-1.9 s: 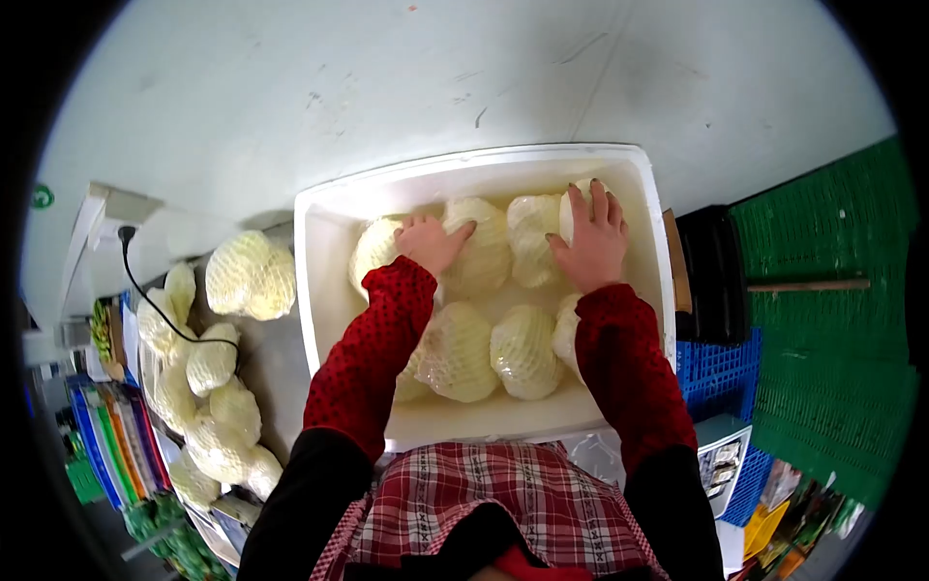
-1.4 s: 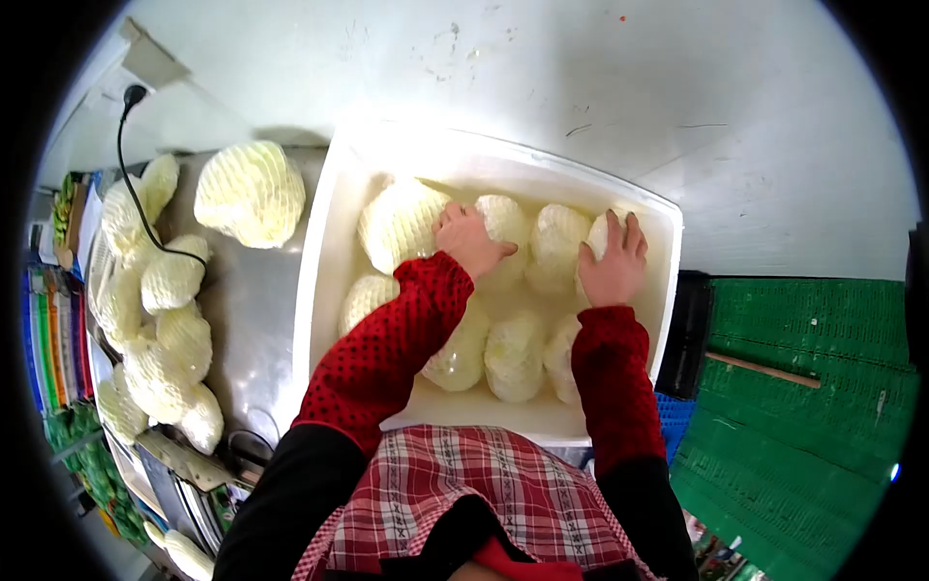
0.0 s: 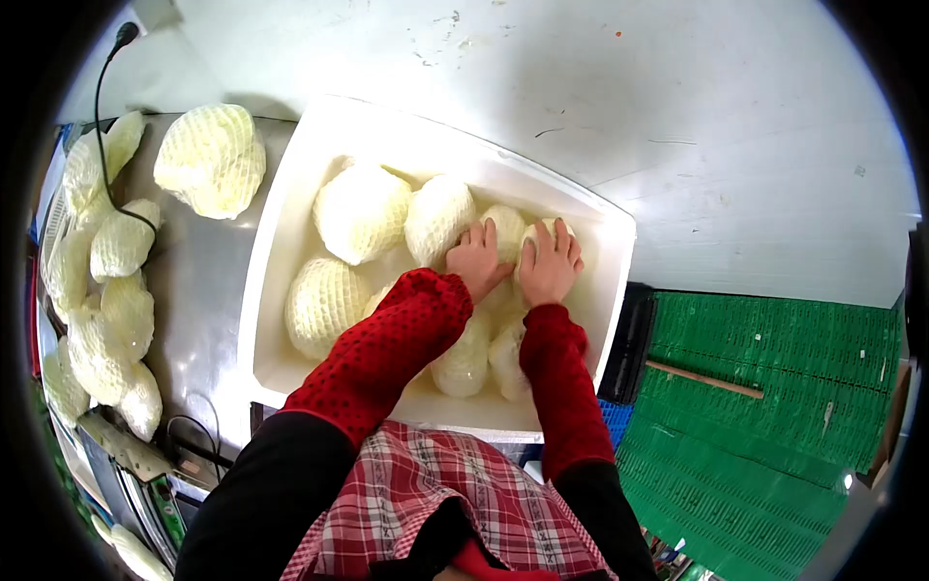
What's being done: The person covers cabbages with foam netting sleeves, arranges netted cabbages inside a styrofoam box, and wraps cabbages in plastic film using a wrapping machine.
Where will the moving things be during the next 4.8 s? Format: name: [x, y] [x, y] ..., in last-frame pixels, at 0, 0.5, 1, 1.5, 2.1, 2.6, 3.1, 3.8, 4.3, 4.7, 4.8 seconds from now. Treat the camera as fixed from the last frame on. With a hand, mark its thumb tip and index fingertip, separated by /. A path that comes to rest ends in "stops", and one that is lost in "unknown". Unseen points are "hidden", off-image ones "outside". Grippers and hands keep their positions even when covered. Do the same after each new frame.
film-wrapped netted cabbage: [99, 356] [99, 356] [99, 356] [99, 356] [93, 369] [169, 397] [189, 395] [203, 396] [195, 391] stops
left hand: [510, 267]/[490, 222] [349, 435]/[323, 413] outside outside/[334, 576] [273, 559]/[264, 535] [196, 532]/[180, 495] [198, 425]/[157, 405] [195, 419]/[161, 398] stops
right hand: [527, 245]/[539, 224] [514, 262]/[547, 238] [282, 362]/[268, 323] [166, 489]/[139, 475] [95, 397]/[88, 347] [139, 388]/[165, 353] [156, 401]/[155, 376] [153, 384]/[116, 343] stops

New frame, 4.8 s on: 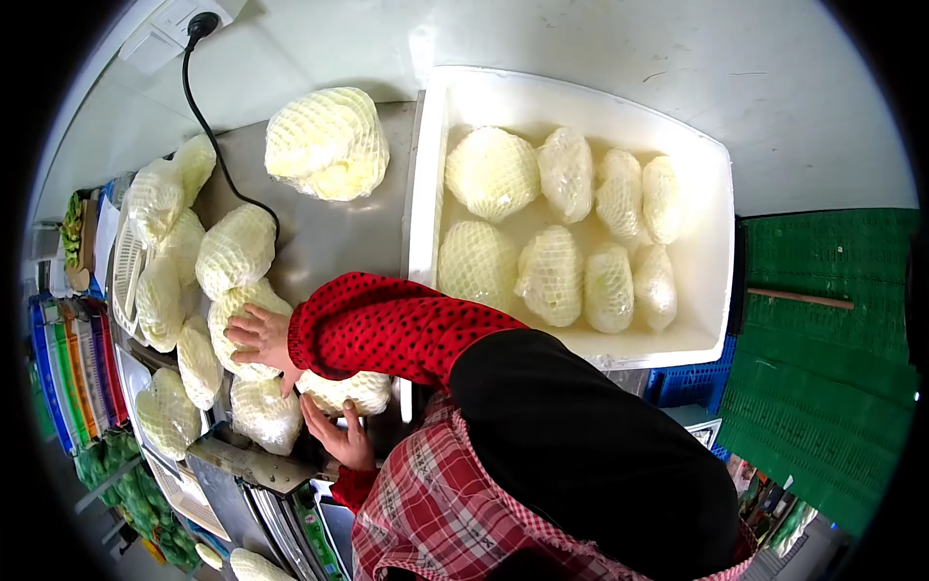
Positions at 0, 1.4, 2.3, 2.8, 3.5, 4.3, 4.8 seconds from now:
left hand: [346, 403]/[305, 395] [294, 393]/[250, 402] [232, 384]/[196, 400] [200, 379]/[171, 390] [169, 301]/[139, 309] [175, 196]/[150, 199] [258, 263]/[237, 259]
right hand: [288, 393]/[234, 357] [259, 380]/[219, 359] [270, 283]/[247, 252] [263, 243]/[251, 217] [264, 236]/[251, 209] [260, 232]/[251, 204] [269, 205]/[261, 185]

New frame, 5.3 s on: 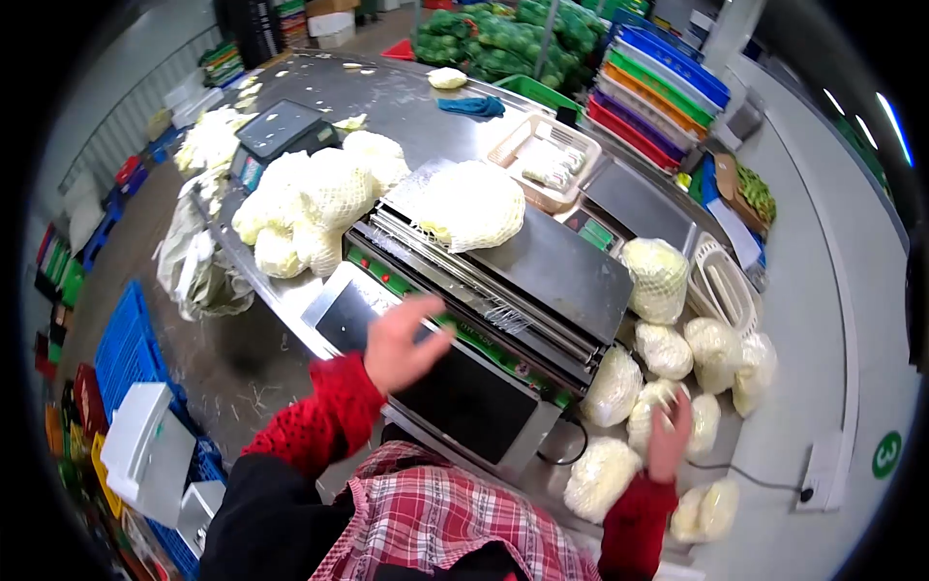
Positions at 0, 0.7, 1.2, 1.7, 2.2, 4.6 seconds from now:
cabbage in white foam net: [472, 205] [472, 205] [472, 205] [472, 205] [462, 227] [661, 482]
clear plastic film sheet: hidden hidden [442, 268] [494, 213] [457, 218] hidden
left hand: [448, 333]/[438, 310] [436, 191]/[432, 173] [388, 227]/[380, 234] [469, 175]/[472, 178] [420, 215]/[450, 179] [334, 168]/[309, 161]
right hand: [656, 406]/[675, 387] [517, 245]/[550, 238] [515, 309]/[515, 330] [551, 225]/[549, 222] [486, 254]/[507, 202] [521, 299]/[532, 282]

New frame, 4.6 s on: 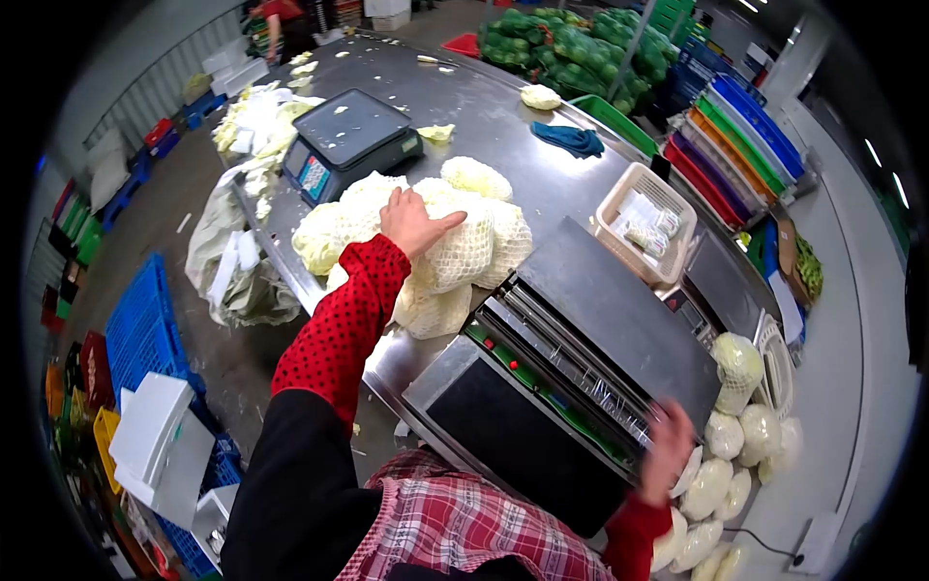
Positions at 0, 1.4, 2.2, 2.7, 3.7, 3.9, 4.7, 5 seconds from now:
cabbage in white foam net: [450, 240] [632, 318] [643, 314] [549, 444] [474, 518] [503, 474] [546, 481] [554, 487]
clear plastic film sheet: hidden [592, 378] [642, 308] [551, 439] [476, 515] [502, 469] hidden hidden
left hand: [455, 218]/[416, 197] [536, 319]/[516, 322] [609, 297]/[637, 271] [481, 398]/[498, 421] [557, 455]/[583, 499] [509, 383]/[557, 437] [515, 416]/[549, 439] [527, 417]/[574, 451]
right hand: [659, 419]/[669, 402] [646, 418]/[642, 434] [660, 352]/[685, 316] [615, 491]/[592, 474] [483, 472]/[468, 459] [530, 476]/[523, 462] [559, 527]/[572, 522] [555, 530]/[564, 531]

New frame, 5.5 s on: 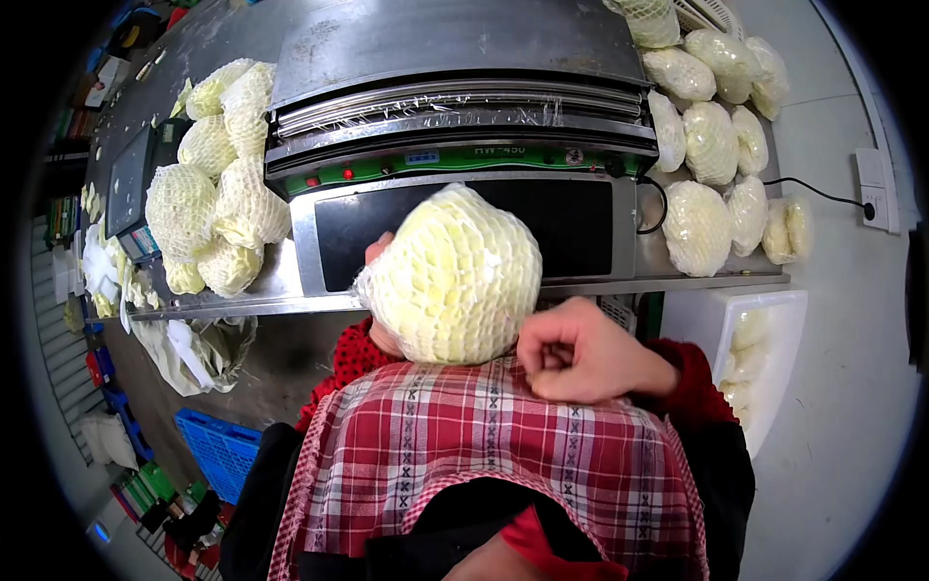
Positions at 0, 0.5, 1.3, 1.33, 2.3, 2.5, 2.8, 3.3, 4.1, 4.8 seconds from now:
cabbage in white foam net: [453, 275] [455, 272] [451, 258] [457, 258] [731, 179] stops
cabbage in white foam net: [180, 209] [180, 209] [180, 209] [180, 209] [180, 209] [184, 206] [179, 216] [338, 11] outside outside
clear plastic film sheet: hidden hidden hidden hidden hidden hidden hidden hidden [397, 113] [392, 8]
left hand: [371, 232]/[450, 214] [372, 228]/[452, 214] [381, 210]/[459, 195] [386, 209]/[465, 197] [176, 175]/[140, 196] [159, 213]/[166, 240] [161, 221]/[166, 241] [287, 20]/[286, 18] [274, 150]/[266, 183] [343, 13]/outside
right hand: [533, 372]/[542, 364] [510, 336]/[523, 324] [573, 321]/[584, 322] [563, 318]/[574, 317] [767, 185]/[792, 205] [524, 38]/outside [163, 204]/[180, 166] outside [562, 118]/[577, 148] [461, 11]/outside

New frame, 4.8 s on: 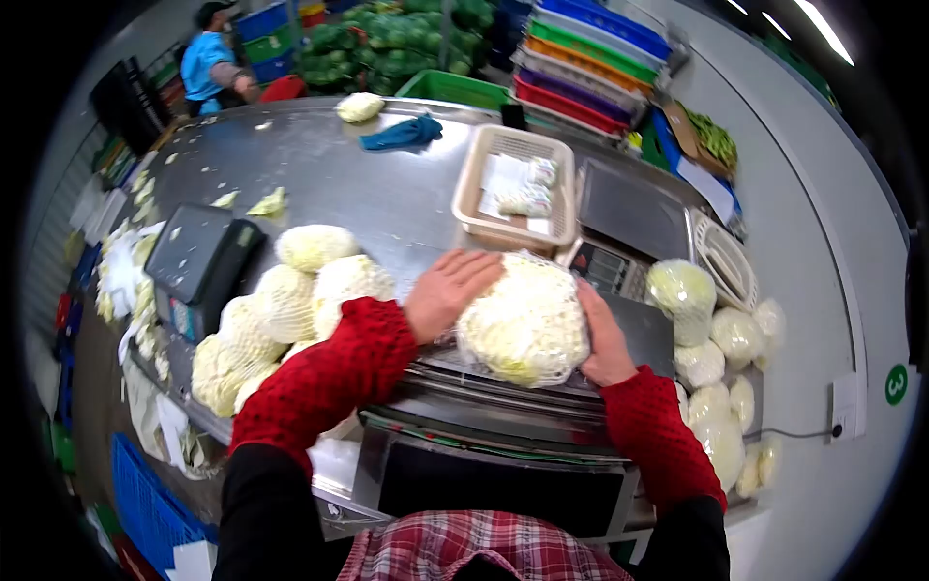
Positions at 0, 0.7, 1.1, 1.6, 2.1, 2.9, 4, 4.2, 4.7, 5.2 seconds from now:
cabbage in white foam net: [523, 318] [478, 512] [468, 540] outside [626, 548] hidden hidden hidden hidden hidden
clear plastic film sheet: [520, 315] [476, 502] [472, 532] hidden hidden hidden hidden hidden hidden hidden
left hand: [477, 294]/[500, 267] [383, 511]/[400, 530] [454, 532]/[452, 535] [478, 556]/outside [596, 530]/[592, 521] [249, 443]/[226, 421] [273, 452]/[245, 414] [274, 447]/[249, 409] stops
right hand: [568, 336]/[579, 289] [571, 519]/[564, 523] [503, 542]/[499, 555] [551, 561]/[518, 541] [680, 508]/[647, 480] [649, 415]/[680, 392] [300, 334]/[328, 305] [257, 339]/[267, 301] [274, 268]/[290, 243] [222, 353]/[217, 322]

